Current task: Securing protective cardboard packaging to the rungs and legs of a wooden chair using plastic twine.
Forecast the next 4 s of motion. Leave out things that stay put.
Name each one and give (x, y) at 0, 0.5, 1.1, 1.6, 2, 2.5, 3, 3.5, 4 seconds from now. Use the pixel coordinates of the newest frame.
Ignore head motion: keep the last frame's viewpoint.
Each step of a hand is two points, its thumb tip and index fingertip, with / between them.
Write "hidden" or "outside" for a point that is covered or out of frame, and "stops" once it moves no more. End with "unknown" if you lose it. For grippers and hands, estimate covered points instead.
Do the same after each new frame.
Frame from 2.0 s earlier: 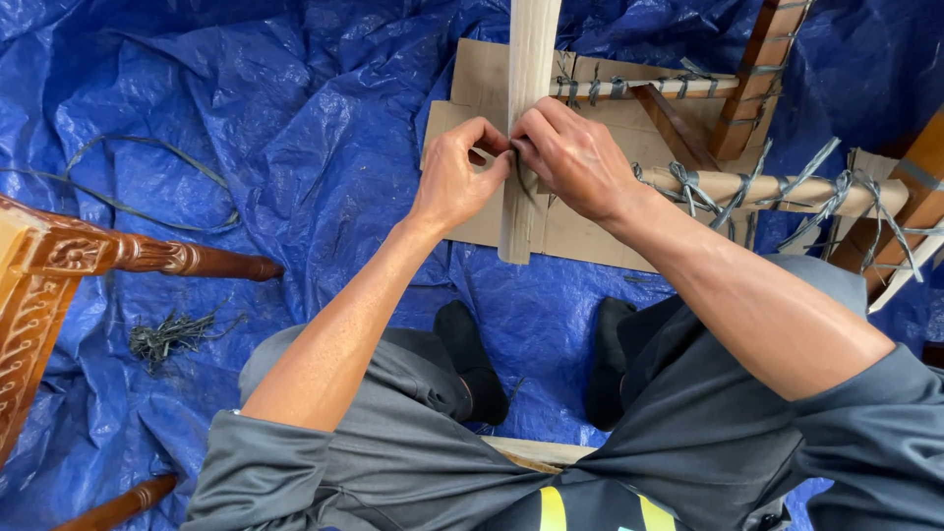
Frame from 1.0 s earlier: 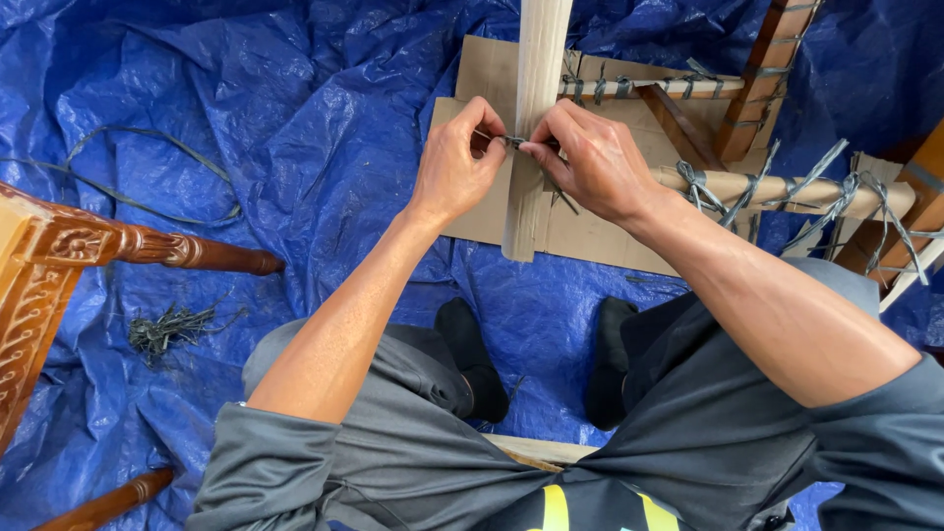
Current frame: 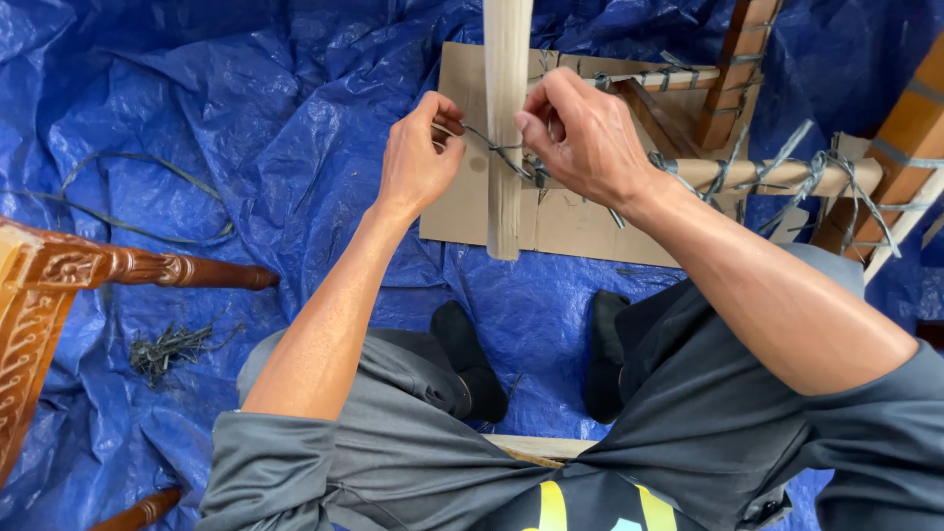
grey plastic twine piece: (501, 148) (487, 164) stops
grey plastic twine piece: hidden hidden (751, 369) (897, 412) (768, 154) (531, 91) (519, 107) (466, 119) (461, 130)
left hand: (455, 139)/(456, 120) (411, 128)/(415, 110) (337, 137)/(341, 114) (355, 143)/(355, 116) (406, 120)/(411, 101) (450, 115)/(462, 71) (450, 113)/(451, 111) (434, 124)/(429, 130) (460, 167)/(452, 164)
right hand: (522, 122)/(539, 112) (902, 345)/(891, 351) (754, 371)/(762, 373) (942, 402)/(932, 408) (821, 142)/(816, 159) (555, 104)/(551, 102) (540, 108)/(527, 104) (504, 134)/(503, 135) (475, 135)/(475, 126)

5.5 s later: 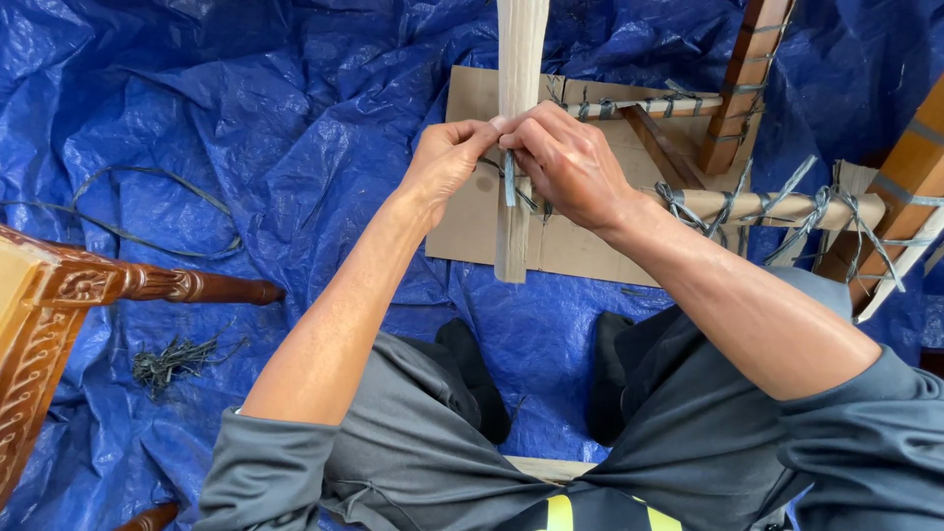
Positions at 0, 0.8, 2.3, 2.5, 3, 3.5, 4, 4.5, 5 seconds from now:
grey plastic twine piece: (507, 153) (503, 132) (511, 124) (511, 127) (511, 120) (511, 124) (514, 126) (510, 130) (504, 123)
left hand: (503, 120)/(509, 149) (442, 107)/(444, 109) (502, 135)/(503, 119) (505, 136)/(503, 120) (507, 125)/(501, 117) (489, 122)/(472, 100) (512, 133)/(506, 136) (506, 137)/(498, 135) (505, 145)/(493, 138)
right hand: (515, 155)/(516, 144) (542, 149)/(545, 146) (519, 110)/(529, 107) (518, 110)/(528, 106) (521, 128)/(525, 120) (521, 127)/(524, 130) (522, 127)/(521, 131) (519, 121)/(524, 123) (508, 127)/(506, 121)

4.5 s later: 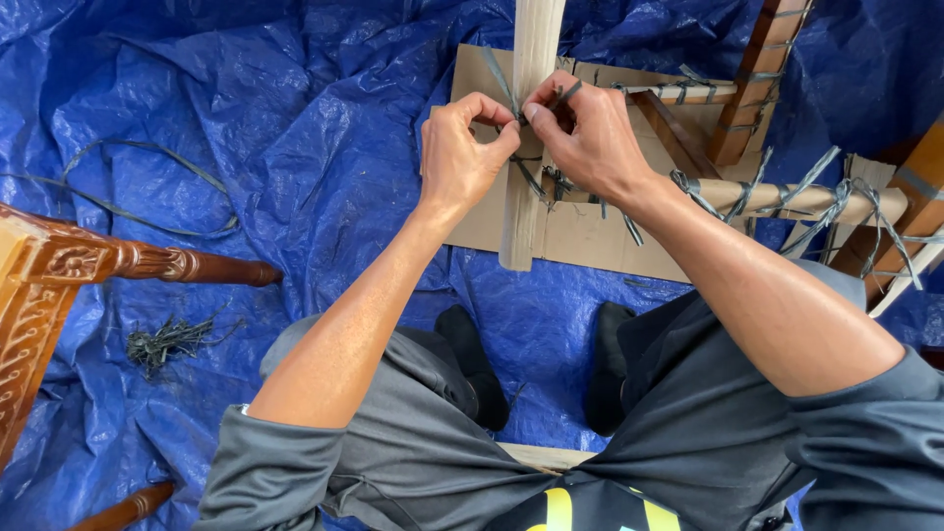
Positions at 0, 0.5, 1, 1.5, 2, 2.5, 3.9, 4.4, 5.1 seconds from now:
grey plastic twine piece: hidden hidden hidden hidden hidden hidden hidden (703, 331) outside
left hand: (517, 125)/(509, 122) (516, 132)/(503, 125) (511, 131)/(503, 122) (495, 134)/(493, 119) (487, 132)/(487, 122) (452, 121)/(455, 105) (406, 152)/(406, 146) (415, 153)/(419, 147) (388, 103)/(394, 94)
right hand: (531, 108)/(537, 110) (519, 113)/(517, 107) (538, 89)/(546, 100) (562, 71)/(569, 86) (571, 61)/(581, 79) (606, 26)/(612, 49) (710, 360)/(714, 355) (696, 340)/(704, 329) (924, 390)/(914, 397)

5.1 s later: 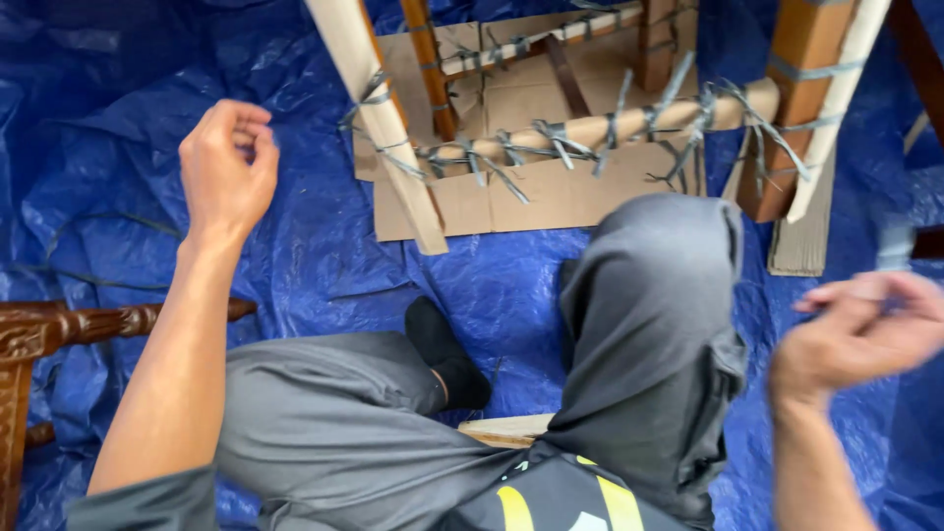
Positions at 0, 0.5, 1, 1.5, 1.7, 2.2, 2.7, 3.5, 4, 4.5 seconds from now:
grey plastic twine piece: (894, 254) (459, 39) (424, 63) (418, 52) (404, 37) (383, 33) (367, 37) (336, 65) (347, 70) (325, 67)
left hand: (261, 129)/(263, 119) (331, 58)/(350, 73) (371, 60)/(400, 60) (368, 53)/(387, 49) (345, 53)/(353, 38) (322, 50)/(299, 24) (335, 70)/(308, 42) (331, 74)/(310, 59) (340, 69)/(318, 74) (281, 29)/(289, 32)
right hand: (861, 274)/(855, 283) (466, 32)/(449, 27) (439, 76)/(412, 70) (429, 66)/(409, 54) (422, 33)/(400, 25) (406, 26)/(402, 26) (375, 10)/(379, 12) (348, 62)/(352, 58) (354, 69)/(333, 55) (335, 66)/(345, 64)

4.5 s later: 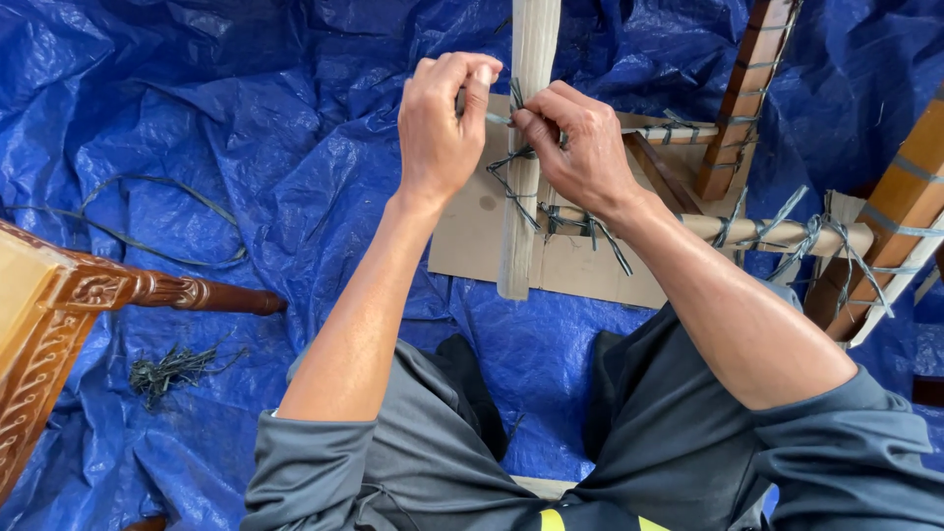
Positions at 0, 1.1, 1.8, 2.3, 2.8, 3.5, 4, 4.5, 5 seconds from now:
grey plastic twine piece: (512, 117) (519, 111) (535, 107) (534, 91) (526, 101) stops
left hand: (494, 76)/(498, 80) (497, 99)/(500, 112) (509, 94)/(510, 81) (532, 90)/(526, 90) (512, 111)/(509, 102) (531, 96)/(517, 92) (509, 103)/(507, 95) (521, 109)/(519, 95) (517, 103)/(512, 95)
right hand: (519, 117)/(525, 117) (544, 122)/(546, 116) (560, 95)/(569, 97) (534, 110)/(536, 94) (536, 95)/(541, 97) (526, 102)/(528, 95) (532, 91)/(539, 86) (531, 90)/(544, 85) (531, 106)/(536, 96)

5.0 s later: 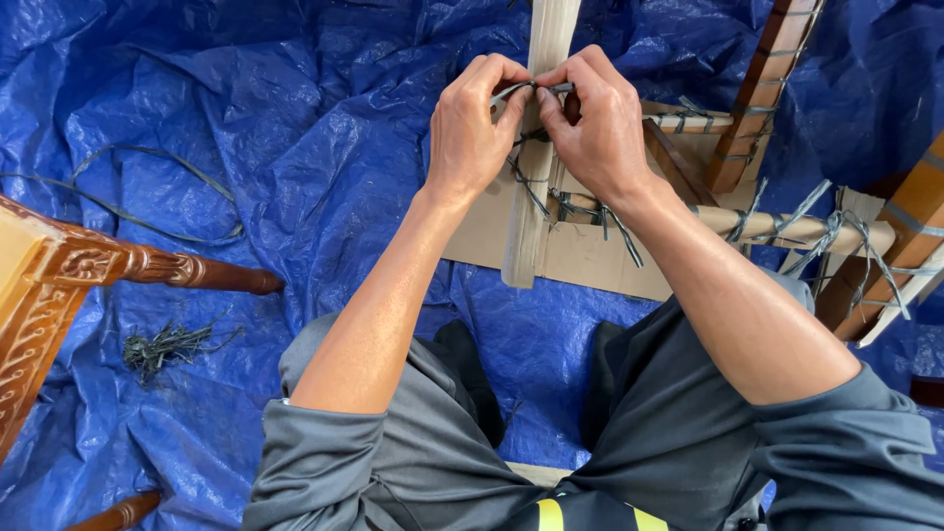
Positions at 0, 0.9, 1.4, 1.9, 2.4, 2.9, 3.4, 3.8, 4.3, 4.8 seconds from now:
grey plastic twine piece: (533, 86) (535, 84) (532, 82) (533, 82) (531, 84) (539, 86) (553, 93) (569, 98) stops
left hand: (528, 88)/(522, 80) (531, 88)/(526, 82) (528, 84)/(518, 72) (535, 94)/(526, 87) (534, 96)/(522, 99) (532, 104)/(520, 97) (518, 108)/(510, 101) (471, 91)/(471, 85) (334, 105)/(339, 113) (437, 120)/(431, 103)
right hand: (542, 93)/(547, 81) (547, 82)/(555, 79) (540, 92)/(546, 86) (547, 87)/(547, 88) (541, 88)/(547, 85) (553, 74)/(567, 80) (592, 63)/(606, 70) (821, 308)/(807, 308) (723, 444)/(724, 440) (692, 368)/(699, 368)

